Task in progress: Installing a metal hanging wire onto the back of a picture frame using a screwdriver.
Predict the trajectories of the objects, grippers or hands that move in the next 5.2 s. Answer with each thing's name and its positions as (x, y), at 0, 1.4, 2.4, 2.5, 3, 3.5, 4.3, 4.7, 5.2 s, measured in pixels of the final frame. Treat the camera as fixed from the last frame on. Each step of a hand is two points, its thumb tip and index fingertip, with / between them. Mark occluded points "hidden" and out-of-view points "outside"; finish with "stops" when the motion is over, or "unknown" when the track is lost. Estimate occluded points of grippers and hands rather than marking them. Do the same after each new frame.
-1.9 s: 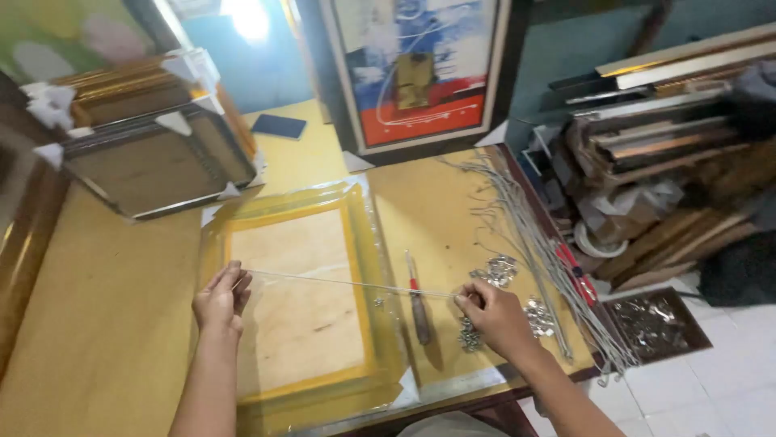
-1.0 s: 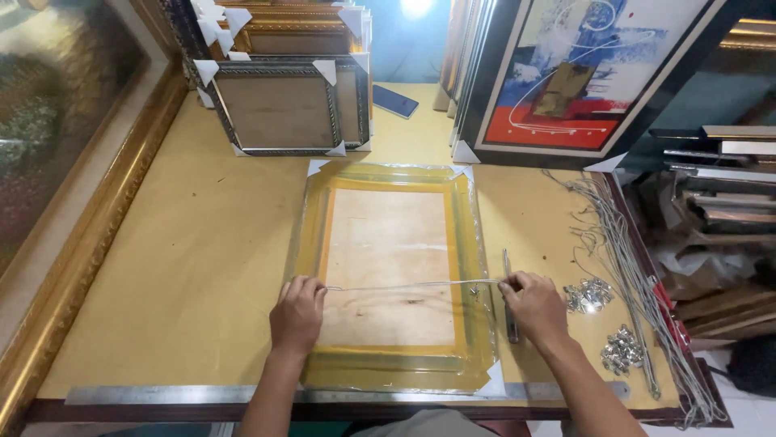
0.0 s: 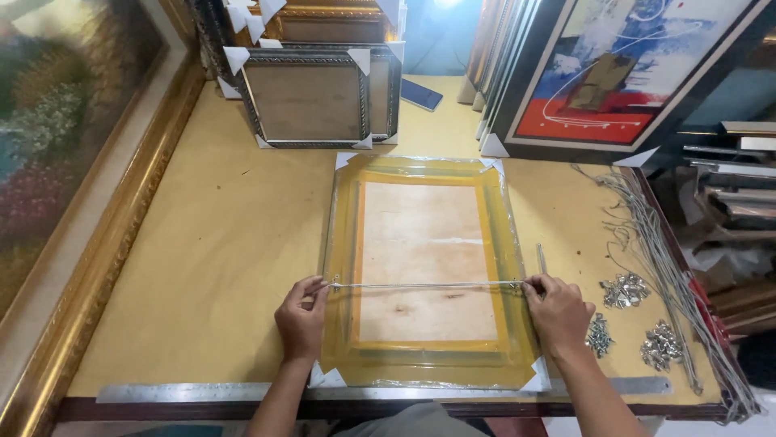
doubled grey hanging wire: (424, 285) (590, 287) (737, 300) hidden hidden hidden hidden hidden hidden
doubled grey hanging wire: hidden hidden hidden hidden hidden outside (742, 290) (640, 256) (482, 252)
left hand: (326, 288)/(321, 280) (491, 213)/(473, 201) (696, 214)/(687, 200) (736, 261)/(732, 251) (730, 364)/(731, 359) outside (666, 186)/(653, 188) (523, 180)/(511, 182) (341, 244)/(344, 240)
right hand: (523, 284)/(526, 286) (686, 369)/(680, 367) outside outside (763, 410)/(763, 405) outside outside outside/(772, 324) (625, 257)/(609, 254)

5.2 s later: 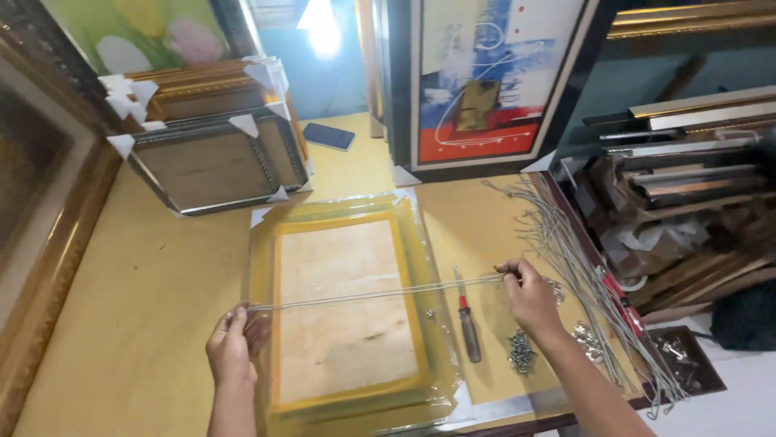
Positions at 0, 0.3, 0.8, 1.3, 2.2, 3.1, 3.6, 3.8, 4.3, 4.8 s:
doubled grey hanging wire: (378, 294) (349, 318) (341, 324) (340, 323) (340, 324) (340, 325) (343, 322) (343, 323) (343, 322) (335, 326)
left hand: (241, 312)/(245, 305) (251, 337)/(260, 329) (263, 342)/(263, 346) (222, 356)/(220, 352) (240, 360)/(239, 357) (242, 366)/(239, 347) (241, 361)/(244, 353) (248, 362)/(246, 354) (248, 343)/(249, 358) (240, 356)/(241, 348)
right hand: (510, 275)/(499, 273) (452, 286)/(450, 270) (250, 340)/(255, 341) (254, 347)/(255, 341) (248, 368)/(253, 362) (251, 363)/(251, 357) (256, 354)/(257, 351) stops

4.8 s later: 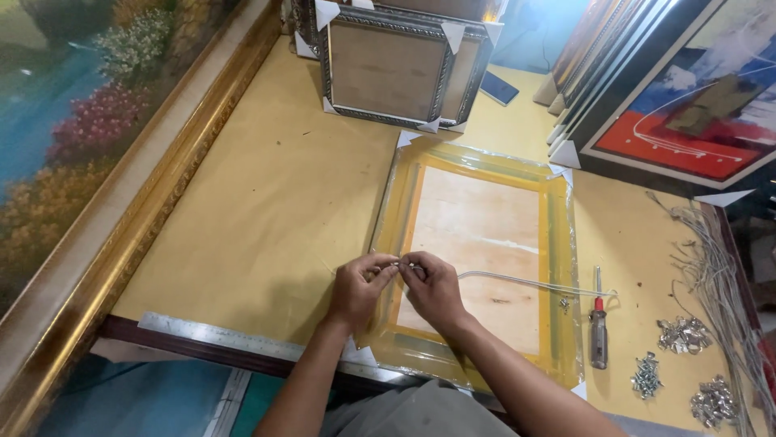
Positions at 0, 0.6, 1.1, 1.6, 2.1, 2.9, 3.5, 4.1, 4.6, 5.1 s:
doubled grey hanging wire: (502, 277) (499, 276) (499, 275) (494, 276) (493, 276) (491, 277) stops
left hand: (398, 268)/(398, 260) (392, 257)/(384, 277) (380, 270)/(380, 263) (378, 270)/(378, 264) (380, 270)/(378, 265) (378, 269)/(377, 264) (376, 266)/(383, 261) (373, 259)/(371, 259) (359, 247)/(358, 244) (386, 271)/(395, 260)
right hand: (401, 267)/(402, 266) (394, 271)/(396, 268) (394, 271)/(396, 271) (387, 273)/(392, 270) (385, 273)/(389, 270) (386, 272)/(386, 271) (388, 270)/(390, 267) (394, 274)/(391, 270) (386, 277)/(391, 271) (400, 264)/(399, 268)

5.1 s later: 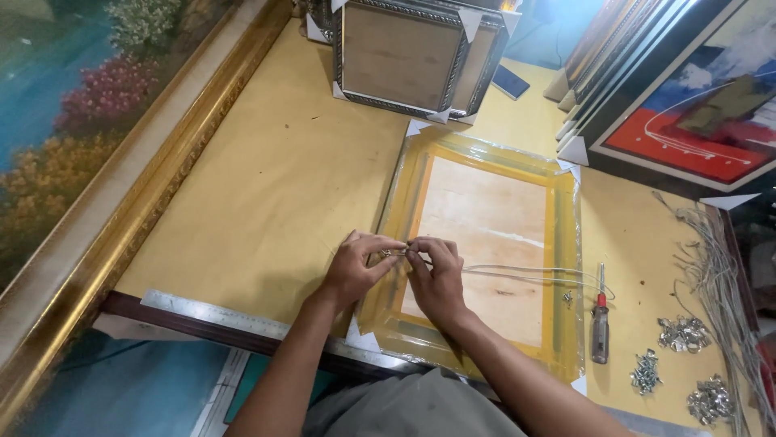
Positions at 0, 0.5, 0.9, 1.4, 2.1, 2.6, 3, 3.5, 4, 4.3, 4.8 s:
left hand: (395, 259)/(404, 248) (399, 250)/(395, 252) (397, 241)/(384, 254) (392, 258)/(387, 250) (383, 256)/(381, 253) (382, 259)/(379, 256) (383, 258)/(378, 258) (384, 251)/(388, 248) (381, 245)/(378, 246) (388, 252)/(386, 250) (386, 253)/(383, 253)
right hand: (410, 253)/(409, 257) (399, 261)/(402, 256) (408, 260)/(409, 263) (413, 257)/(417, 258) (400, 265)/(404, 270) (393, 263)/(397, 268) (394, 259)/(395, 265) (390, 256)/(393, 262) (392, 263)/(395, 261) stops

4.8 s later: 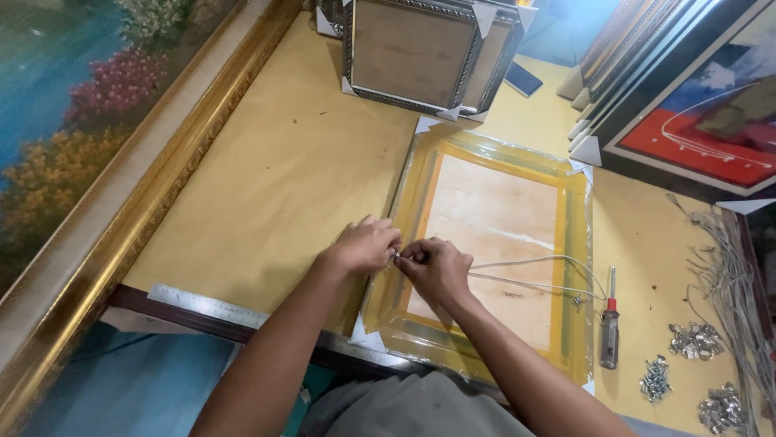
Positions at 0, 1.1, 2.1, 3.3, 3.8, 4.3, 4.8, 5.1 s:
left hand: (395, 252)/(392, 252) (396, 254)/(396, 252) (407, 241)/(407, 236) (395, 257)/(394, 254) stops
right hand: (397, 263)/(401, 259) (402, 258)/(404, 260) (417, 241)/(415, 241) (405, 258)/(407, 261) stops

